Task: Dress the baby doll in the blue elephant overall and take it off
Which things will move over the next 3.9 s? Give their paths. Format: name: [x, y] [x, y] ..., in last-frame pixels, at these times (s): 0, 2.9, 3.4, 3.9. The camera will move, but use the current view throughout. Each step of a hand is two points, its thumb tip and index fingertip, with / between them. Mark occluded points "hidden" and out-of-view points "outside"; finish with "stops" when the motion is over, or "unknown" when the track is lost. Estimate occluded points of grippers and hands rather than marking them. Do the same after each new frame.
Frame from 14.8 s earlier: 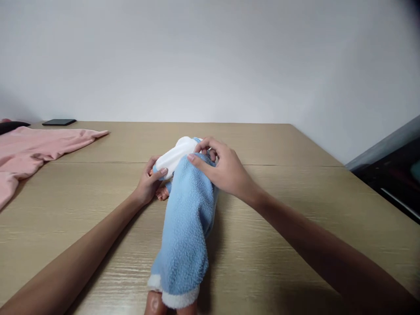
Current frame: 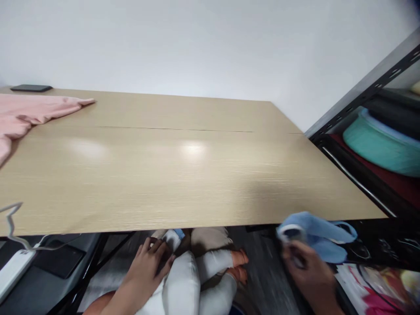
baby doll in white top: [172, 293] hidden hidden [196, 207]

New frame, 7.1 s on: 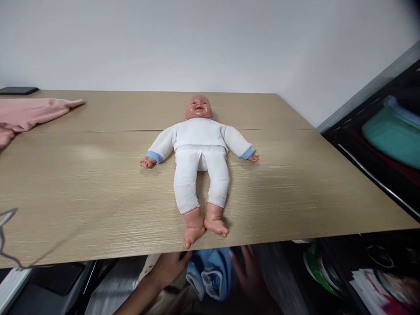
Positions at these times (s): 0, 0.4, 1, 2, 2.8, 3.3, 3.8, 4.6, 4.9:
blue elephant overall: [210, 273] [217, 270] outside [208, 249] [198, 241] [207, 237] [194, 234] [197, 242] [199, 239]
left hand: [192, 249]/[196, 241] [200, 251]/[203, 243] outside/[162, 288] [195, 234]/[194, 222] [188, 215]/[200, 208] [171, 251]/[190, 244] [159, 261]/[200, 222] [192, 238]/[190, 226] [179, 224]/[178, 213]

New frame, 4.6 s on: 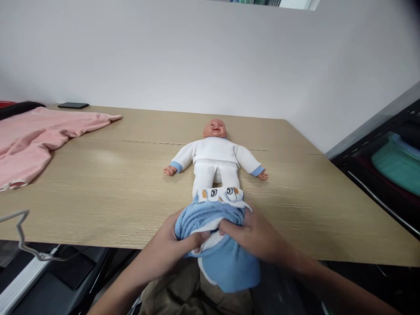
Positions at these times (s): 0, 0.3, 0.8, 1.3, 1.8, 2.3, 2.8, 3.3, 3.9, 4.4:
blue elephant overall: [217, 236] [215, 240] [213, 242] [222, 226] [222, 205] [228, 213] [236, 214] [229, 213] [225, 219] [223, 231]
left hand: [213, 233]/[209, 227] [196, 227]/[195, 217] [197, 236]/[196, 220] [194, 216]/[195, 199] [196, 210]/[200, 199] [199, 194]/[199, 172] [231, 211]/[229, 200] [220, 213]/[224, 192] [217, 222]/[221, 205] [220, 240]/[222, 231]
right hand: [218, 223]/[211, 217] [218, 228]/[210, 213] [223, 235]/[209, 204] [217, 218]/[211, 212] [214, 209]/[209, 192] [240, 211]/[230, 193] [247, 210]/[251, 204] [239, 202]/[239, 190] [256, 200]/[254, 210] [237, 227]/[229, 223]

